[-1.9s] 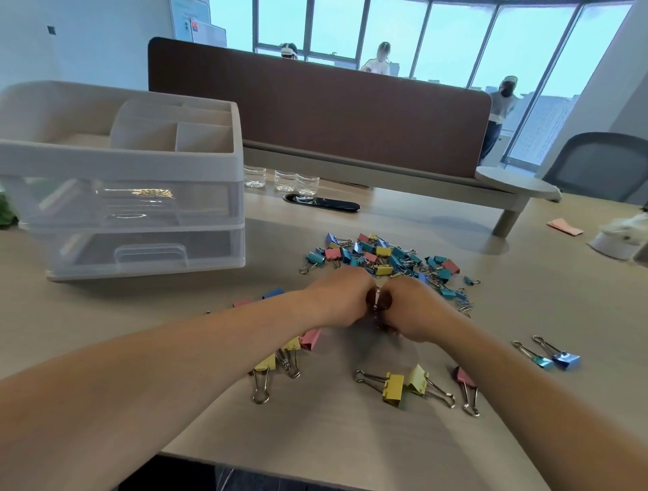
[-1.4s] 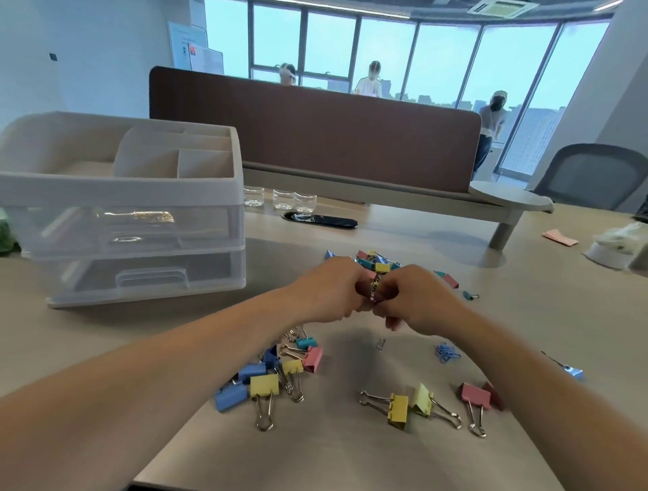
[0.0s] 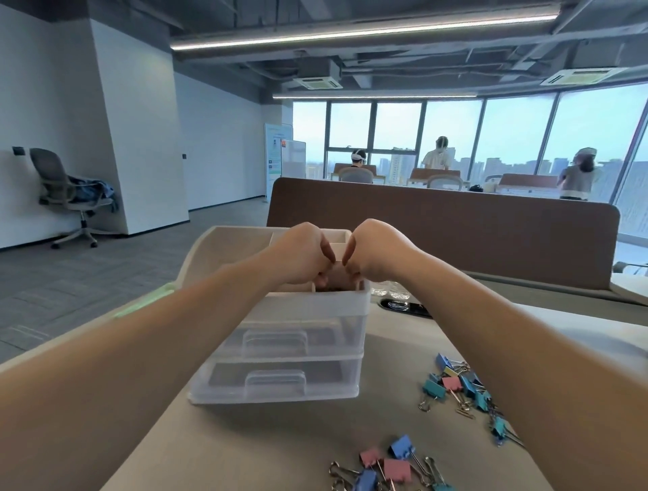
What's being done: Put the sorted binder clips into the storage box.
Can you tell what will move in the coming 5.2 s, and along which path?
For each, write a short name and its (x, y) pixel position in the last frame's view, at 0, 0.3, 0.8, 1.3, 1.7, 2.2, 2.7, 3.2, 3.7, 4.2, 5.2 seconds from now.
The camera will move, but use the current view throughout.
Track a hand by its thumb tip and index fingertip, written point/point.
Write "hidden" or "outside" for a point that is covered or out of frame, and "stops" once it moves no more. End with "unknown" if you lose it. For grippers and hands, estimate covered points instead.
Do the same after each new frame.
left hand: (326, 264)/(334, 267) (363, 270)/(367, 277) (555, 417)/(548, 424) outside outside outside outside outside outside outside outside
right hand: (350, 263)/(347, 264) (390, 279)/(387, 287) (580, 433)/(587, 446) outside outside outside outside outside outside outside outside

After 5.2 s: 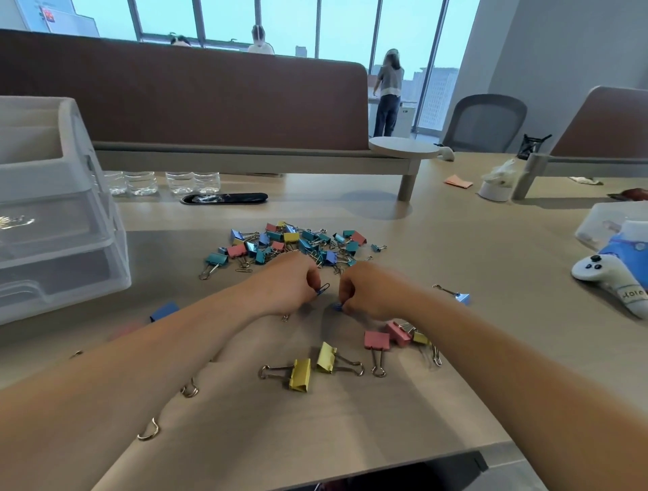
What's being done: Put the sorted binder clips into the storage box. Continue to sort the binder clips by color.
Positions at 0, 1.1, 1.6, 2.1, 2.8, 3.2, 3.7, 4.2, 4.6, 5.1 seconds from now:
bunch of blue paper clips: (327, 295) (171, 219) outside outside hidden hidden hidden hidden hidden hidden
left hand: (317, 287)/(322, 288) (167, 227)/(167, 226) outside outside outside (142, 165)/(149, 180) (332, 259)/(336, 263) (345, 271)/(358, 267) (348, 278)/(352, 279) (336, 277)/(341, 279)
right hand: (341, 305)/(340, 301) (224, 239)/(220, 234) outside outside outside (187, 180)/(181, 191) (376, 258)/(374, 269) (389, 264)/(368, 263) (380, 269)/(372, 274) (365, 277)/(367, 278)

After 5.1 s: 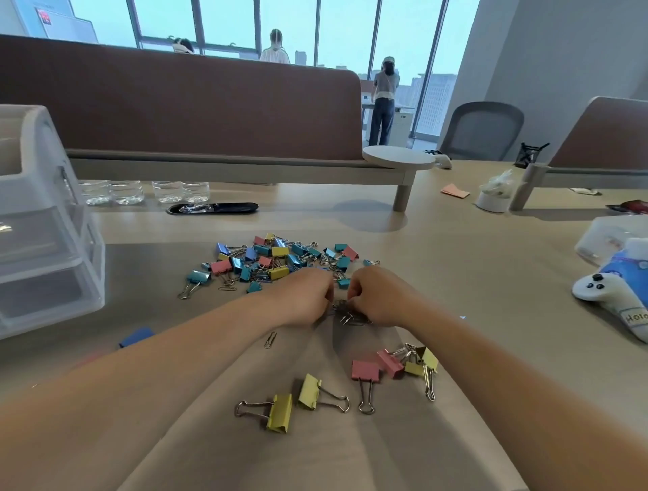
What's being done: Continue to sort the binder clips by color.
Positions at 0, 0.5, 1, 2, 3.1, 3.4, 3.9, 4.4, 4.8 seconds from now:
bunch of silver paper clips: (348, 314) (344, 316) (342, 316) (329, 319) hidden hidden hidden hidden (342, 317)
teal binder clip: hidden hidden hidden hidden (253, 290) (254, 288) (282, 291) (293, 297) (331, 353)
left hand: (323, 297)/(328, 299) (312, 299)/(321, 301) (310, 300)/(319, 303) (296, 299)/(302, 302) (240, 287)/(260, 271) (242, 288)/(265, 276) (258, 288)/(263, 282) (267, 305)/(270, 304) (303, 314)/(301, 319)
right hand: (354, 296)/(356, 298) (338, 307)/(340, 306) (344, 299)/(340, 303) (317, 303)/(316, 306) (274, 289)/(274, 288) (279, 286)/(278, 293) (301, 292)/(307, 302) (312, 301)/(321, 313) (344, 355)/(353, 354)

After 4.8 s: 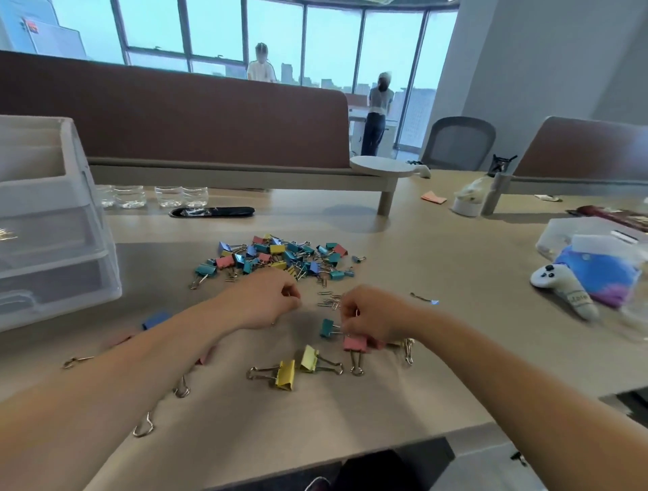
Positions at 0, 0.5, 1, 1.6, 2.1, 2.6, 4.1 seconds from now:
teal binder clip: (328, 328) (330, 342) stops
bunch of blue, teal and yellow binder clips: hidden (315, 263) (312, 268) (305, 266) (302, 260) (298, 265) (320, 252)
left hand: (304, 296)/(302, 300) (299, 272)/(296, 254) (296, 276)/(289, 268) (297, 275)/(292, 269) (287, 273)/(285, 274) (287, 274)/(291, 274) (318, 254)/(319, 255)
right hand: (339, 329)/(346, 327) (341, 269)/(347, 274) (333, 267)/(336, 261) (309, 268)/(308, 260) (309, 257)/(305, 245) (301, 267)/(287, 259) (319, 257)/(320, 249)

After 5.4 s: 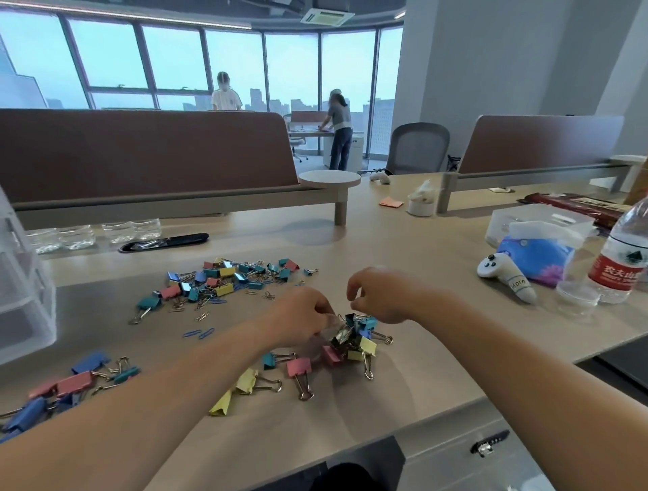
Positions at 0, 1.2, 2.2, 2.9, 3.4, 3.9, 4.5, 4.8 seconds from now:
bunch of silver paper clips: (283, 316) (283, 316) (264, 324) (246, 332) (237, 335) stops
left hand: (337, 313)/(334, 316) (263, 291)/(272, 290) (216, 316)/(234, 314) (222, 331)/(227, 327) (219, 306)/(228, 307) (224, 287)/(236, 288) (234, 282)/(244, 281) (244, 282)/(264, 275)
right hand: (349, 299)/(347, 296) (310, 286)/(311, 289) (284, 299)/(283, 300) (261, 321)/(257, 320) (259, 301)/(250, 299) (258, 296)/(241, 302) (278, 276)/(272, 279) (276, 276)/(276, 269)

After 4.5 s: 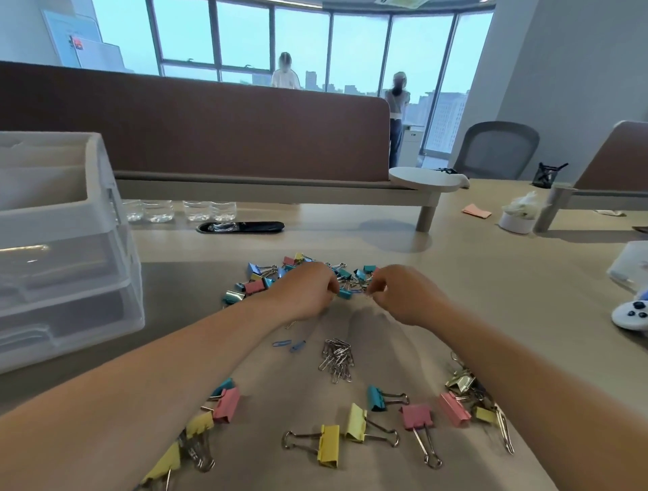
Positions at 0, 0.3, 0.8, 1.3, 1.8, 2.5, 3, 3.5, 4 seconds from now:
bunch of teal and pink binder clips: (356, 278) (361, 281) (364, 279) (346, 275) (352, 275) (381, 270) (380, 271) (368, 273) (404, 283)
left hand: (330, 290)/(338, 289) (338, 290)/(357, 284) (340, 276)/(349, 269) (332, 268)/(339, 261) (334, 273)/(341, 270) (346, 268)/(351, 264) (353, 261)/(356, 256) (357, 267)/(359, 263) (385, 288)/(383, 288)
right hand: (379, 290)/(369, 292) (369, 287)/(367, 278) (375, 280)/(365, 268) (363, 274)/(355, 271) (367, 279)/(368, 280) (393, 259)/(378, 258) (384, 272)/(389, 270) (381, 277)/(383, 275) (413, 288)/(417, 288)

